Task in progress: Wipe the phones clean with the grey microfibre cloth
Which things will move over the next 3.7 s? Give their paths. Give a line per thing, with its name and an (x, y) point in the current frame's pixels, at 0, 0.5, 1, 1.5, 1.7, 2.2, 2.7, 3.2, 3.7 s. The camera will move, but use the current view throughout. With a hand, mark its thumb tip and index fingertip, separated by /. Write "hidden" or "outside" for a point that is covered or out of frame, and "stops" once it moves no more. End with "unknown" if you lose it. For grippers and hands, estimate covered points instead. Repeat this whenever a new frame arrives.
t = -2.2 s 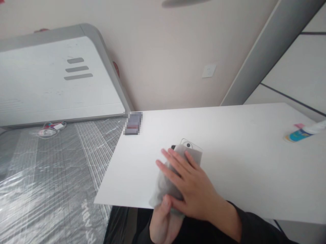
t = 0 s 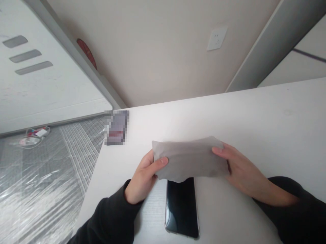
grey microfibre cloth: (188, 159) (186, 161) (202, 164) (167, 164) (165, 162) (161, 166) (163, 163) (168, 173) (170, 176)
white-backed smartphone: hidden hidden hidden (182, 164) (182, 162) (177, 162) (196, 149) (195, 158) (198, 163)
left hand: (169, 155)/(173, 150) (163, 153)/(142, 123) (199, 174)/(204, 136) (169, 141)/(179, 139) (164, 141)/(182, 139) (156, 146)/(173, 150) (150, 139)/(184, 134) (159, 140)/(192, 140) (160, 141)/(196, 142)
right hand: (208, 147)/(197, 146) (200, 155)/(193, 151) (246, 149)/(201, 162) (226, 142)/(206, 150) (218, 151)/(210, 160) (188, 176)/(197, 181) (210, 141)/(211, 138) (208, 143)/(208, 139) (207, 147)/(204, 136)

